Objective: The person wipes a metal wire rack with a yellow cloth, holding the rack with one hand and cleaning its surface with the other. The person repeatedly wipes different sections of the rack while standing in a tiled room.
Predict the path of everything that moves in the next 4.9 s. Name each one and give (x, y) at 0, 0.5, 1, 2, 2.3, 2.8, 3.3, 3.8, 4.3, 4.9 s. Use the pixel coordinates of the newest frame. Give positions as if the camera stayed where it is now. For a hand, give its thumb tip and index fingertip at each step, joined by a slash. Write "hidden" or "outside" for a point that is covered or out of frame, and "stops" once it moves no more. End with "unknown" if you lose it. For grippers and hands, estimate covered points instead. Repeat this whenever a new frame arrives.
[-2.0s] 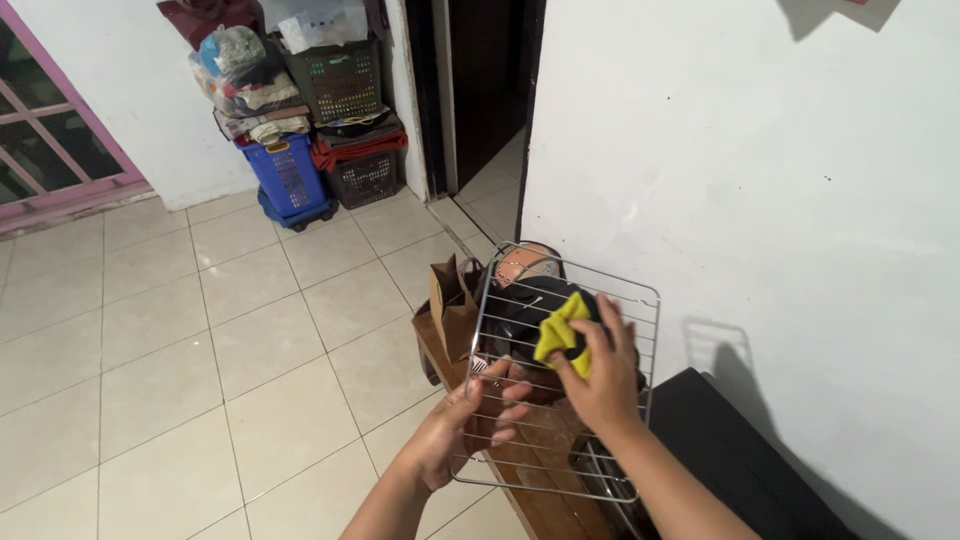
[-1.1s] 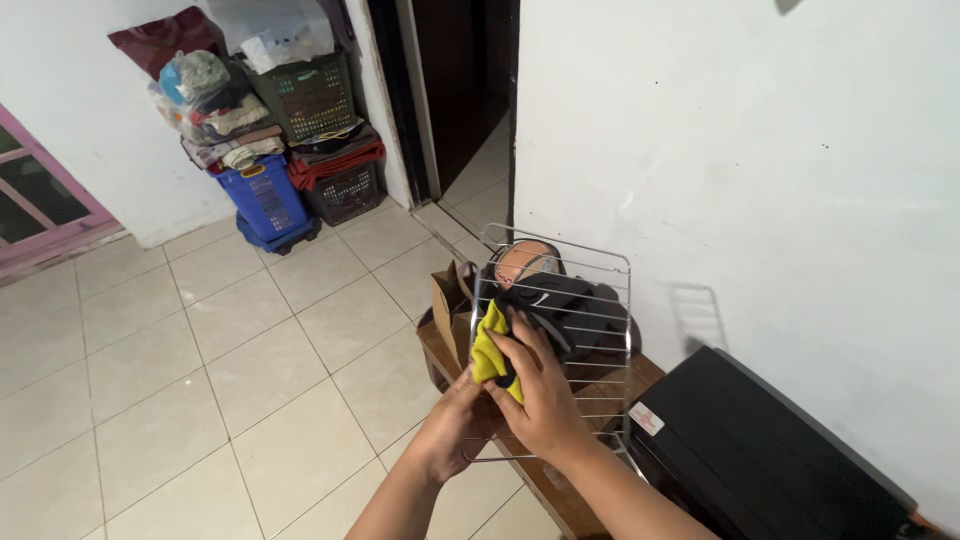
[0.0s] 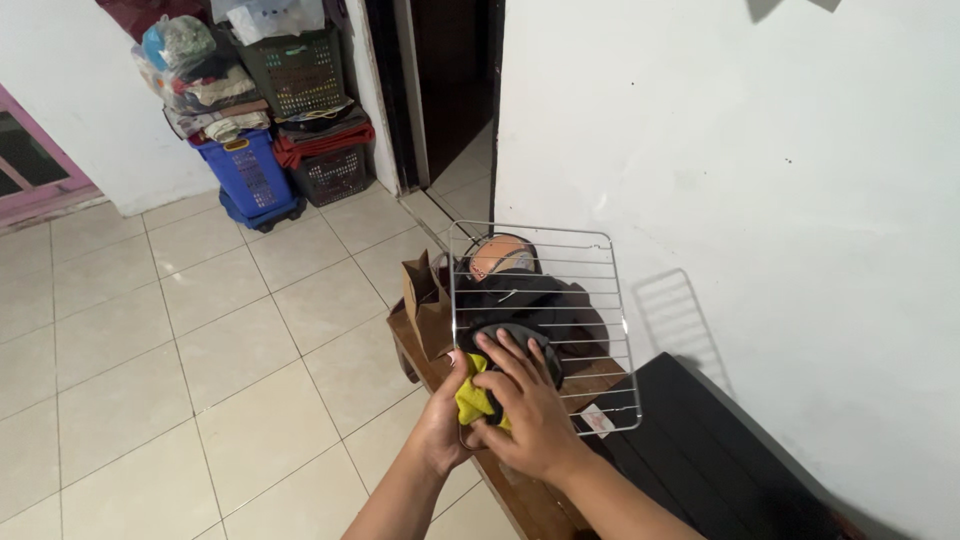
metal wire rack: (543, 327) (526, 323) (512, 322) (478, 333) (455, 362) (459, 335) (433, 334) (461, 328) (473, 327) (498, 344)
yellow and grey cloth: (487, 384) (516, 389) (454, 421) (539, 395) (553, 396) (507, 413) (494, 450) (443, 406) (453, 403) (460, 421)
left hand: (455, 352)/(501, 340) (439, 343)/(470, 326) (417, 338)/(457, 317) (379, 325)/(425, 320) (382, 341)/(390, 339) (414, 357)/(419, 334) (353, 345)/(390, 319) (377, 343)/(405, 313) (388, 343)/(423, 315) (410, 346)/(446, 320)
right hand: (479, 422)/(483, 388) (505, 420)/(515, 396) (441, 472)/(443, 439) (547, 411)/(543, 387) (559, 384)/(570, 361) (515, 399)/(511, 389) (495, 413)/(509, 405) (431, 431)/(443, 381) (436, 435)/(448, 384) (454, 447)/(461, 403)

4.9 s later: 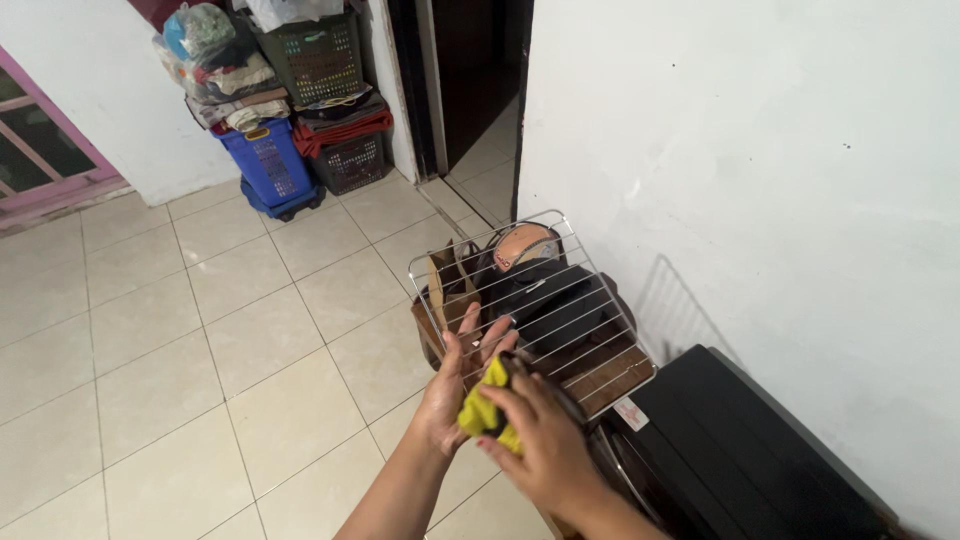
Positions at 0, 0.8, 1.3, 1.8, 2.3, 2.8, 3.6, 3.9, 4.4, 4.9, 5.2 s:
metal wire rack: (531, 327) (595, 355) (616, 373) (586, 372) (572, 407) (562, 413) (506, 310) (527, 279) (545, 316) (505, 276) (527, 301)
yellow and grey cloth: (494, 403) (629, 328) (656, 333) (612, 317) (559, 312) (617, 316) (605, 355) (619, 357) (662, 345) (563, 360) (619, 340)
left hand: (442, 328)/(477, 302) (505, 337)/(541, 317) (523, 348)/(558, 332) (492, 347)/(529, 333) (497, 361)/(533, 366) (465, 353)/(504, 354) (425, 327)/(446, 304) (451, 333)/(475, 307) (448, 332)/(484, 331) (494, 358)/(498, 364) (391, 336)/(448, 332)
right hand: (488, 430)/(495, 386) (611, 332)/(632, 312) (638, 314)/(659, 293) (598, 294)/(617, 270) (544, 283)/(561, 262) (604, 286)/(625, 272) (622, 329)/(615, 325) (614, 333)/(607, 324) (655, 320)/(650, 316) (575, 330)/(553, 325) (611, 319)/(602, 306)

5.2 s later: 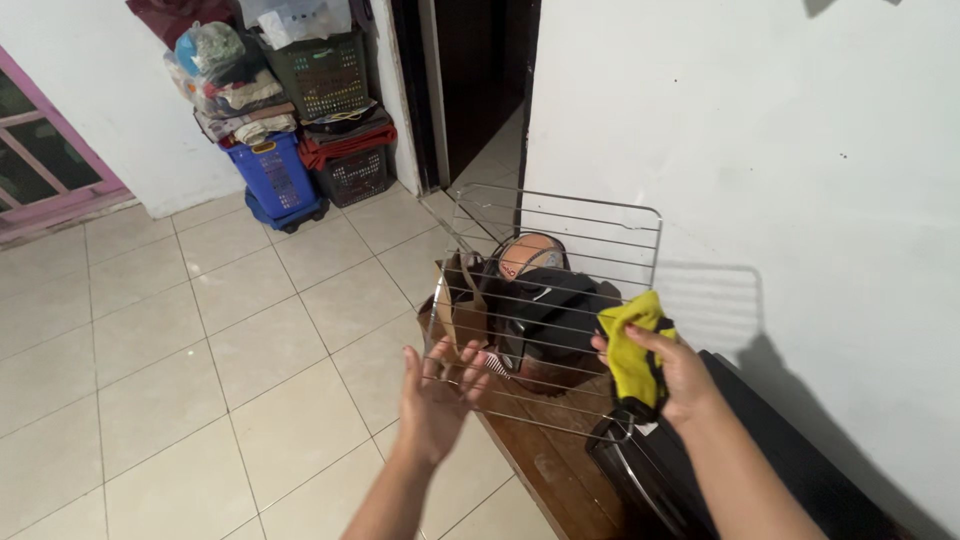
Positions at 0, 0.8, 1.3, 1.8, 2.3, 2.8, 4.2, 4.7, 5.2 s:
metal wire rack: (542, 312) (527, 334) (534, 313) (599, 373) (535, 335) (513, 348) (595, 397) (531, 351) (579, 417)
yellow and grey cloth: (633, 351) (641, 378) (608, 385) (705, 390) (683, 406) (565, 375) (655, 310) (605, 387) (604, 321)
left hand: (408, 346)/(463, 342) (445, 338)/(473, 335) (483, 347)/(501, 337) (484, 378)/(525, 374) (470, 376)/(491, 361) (419, 372)/(459, 372) (495, 379)/(520, 398) (448, 373)/(477, 375) (486, 402)/(511, 421)
right hand: (625, 330)/(615, 317) (637, 354)/(624, 349) (614, 359)/(596, 345) (691, 369)/(674, 363) (667, 384)/(679, 372) (557, 404)/(559, 368) (639, 330)/(650, 298) (617, 406)/(610, 367) (594, 337)/(601, 302)

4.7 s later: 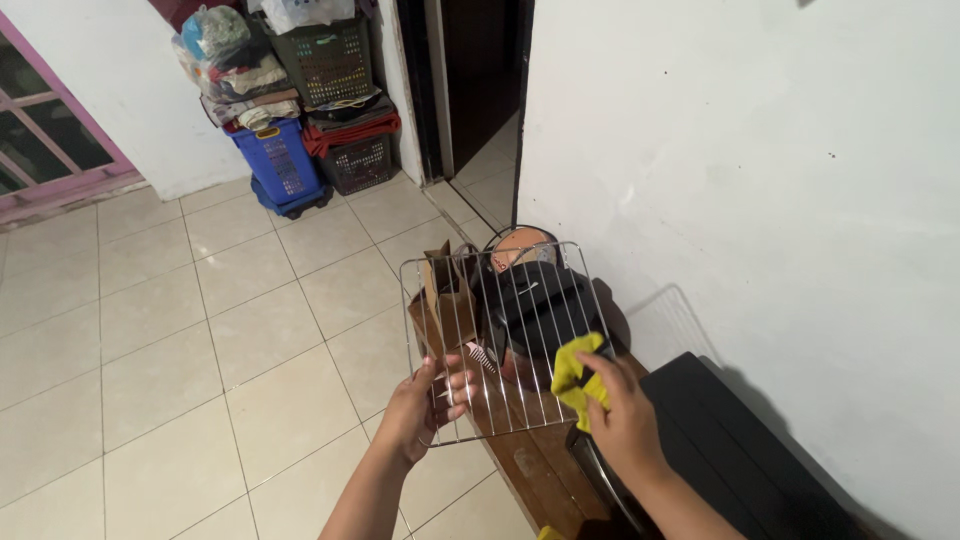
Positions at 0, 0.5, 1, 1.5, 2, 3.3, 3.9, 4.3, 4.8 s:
metal wire rack: (509, 339) (551, 405) (520, 370) (476, 341) (557, 365) (551, 373) (545, 398) (555, 407) (546, 353)
yellow and grey cloth: (579, 376) (581, 310) (525, 329) (506, 431) (508, 396) (526, 381) (467, 327) (501, 286) (476, 408)
left hand: (425, 358)/(455, 361) (460, 387)/(484, 406) (426, 359)/(454, 378) (404, 352)/(434, 359) (475, 367)/(502, 383) (457, 357)/(488, 387) (444, 364)/(478, 408) (461, 370)/(485, 407) (447, 349)/(478, 380)
right hand: (591, 396)/(584, 357) (570, 326)/(578, 292) (524, 360)/(515, 322) (519, 438)/(497, 403) (491, 432)/(494, 385) (521, 403)/(530, 362) (467, 364)/(459, 325) (491, 315)/(495, 281) (460, 455)/(457, 421)

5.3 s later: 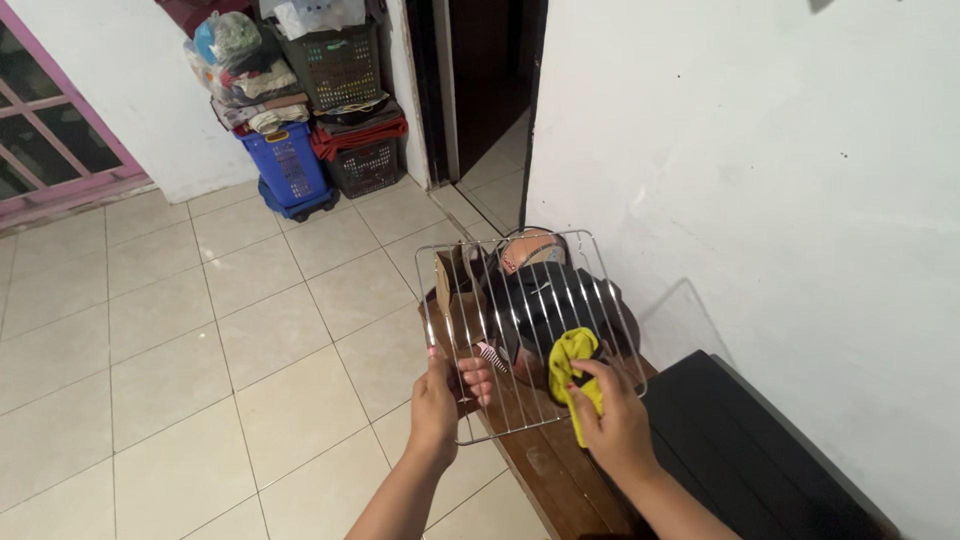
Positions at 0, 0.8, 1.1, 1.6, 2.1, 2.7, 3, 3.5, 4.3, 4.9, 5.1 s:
metal wire rack: (525, 330) (553, 357) (553, 400) (519, 350) (512, 344) (553, 340) (562, 344) (569, 351) (543, 353) (556, 356) (571, 361)
yellow and grey cloth: (578, 378) (613, 342) (639, 342) (628, 381) (600, 374) (555, 391) (617, 374) (620, 382) (600, 333) (550, 342) (528, 348)
left hand: (430, 346)/(480, 368) (446, 353)/(487, 385) (443, 349)/(478, 392) (458, 372)/(471, 341) (447, 345)/(463, 321) (479, 347)/(500, 321) (486, 351)/(506, 325) (488, 355)/(511, 330) (457, 352)/(488, 332) (471, 346)/(505, 336) (488, 346)/(519, 345)
right hand: (572, 389)/(577, 363) (582, 362)/(614, 315) (603, 336)/(630, 302) (612, 353)/(612, 360) (583, 351)/(605, 341) (543, 381)/(548, 359) (603, 356)/(614, 338) (605, 367)/(612, 345) (588, 317)/(607, 295) (537, 326)/(554, 305) (516, 344)/(527, 315)

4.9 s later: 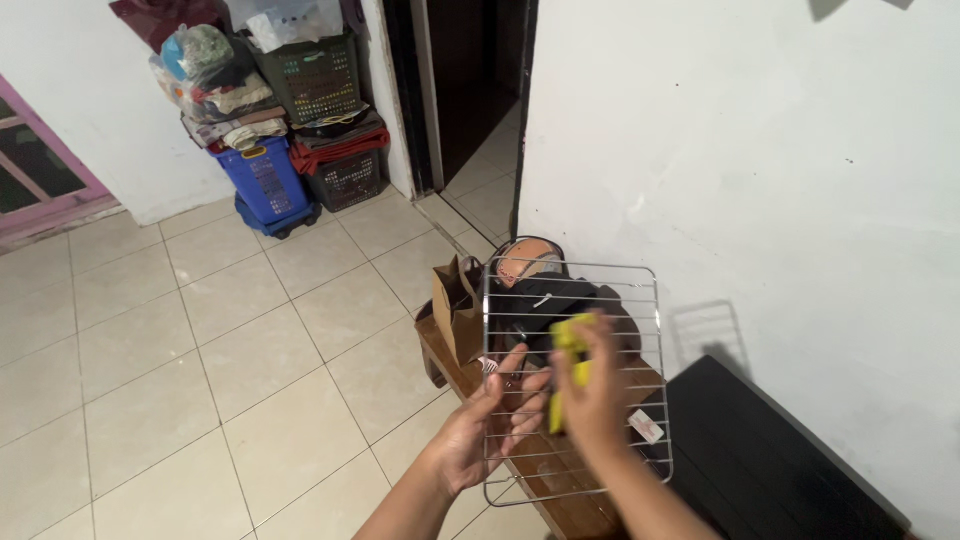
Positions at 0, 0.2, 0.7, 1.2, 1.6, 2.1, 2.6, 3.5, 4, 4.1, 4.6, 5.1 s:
metal wire rack: (576, 378) (590, 381) (639, 385) (657, 416) (612, 403) (592, 407) (587, 389) (601, 369) (588, 370) (593, 353) (589, 403) (572, 422)
yellow and grey cloth: (570, 364) (548, 372) (602, 309) (587, 320) (653, 329) (684, 339) (601, 359) (608, 343) (601, 351) (599, 359) (662, 398) (699, 411)
left hand: (490, 373)/(520, 358) (505, 371)/(533, 366) (552, 376)/(576, 356) (575, 399)/(590, 382) (535, 402)/(551, 376) (506, 401)/(527, 378) (499, 389)/(524, 368) (517, 361)/(543, 346) (569, 410)/(575, 360) (561, 425)/(576, 364) (520, 407)/(493, 360) (472, 421)/(502, 396)
right hand: (556, 348)/(572, 326) (535, 368)/(545, 337) (587, 311)/(603, 274) (577, 324)/(594, 293) (636, 317)/(658, 295) (677, 325)/(694, 306) (582, 358)/(591, 323) (590, 337)/(603, 307) (601, 329)/(610, 305) (611, 333)/(609, 308) (670, 353)/(645, 351) (699, 359)/(687, 368)

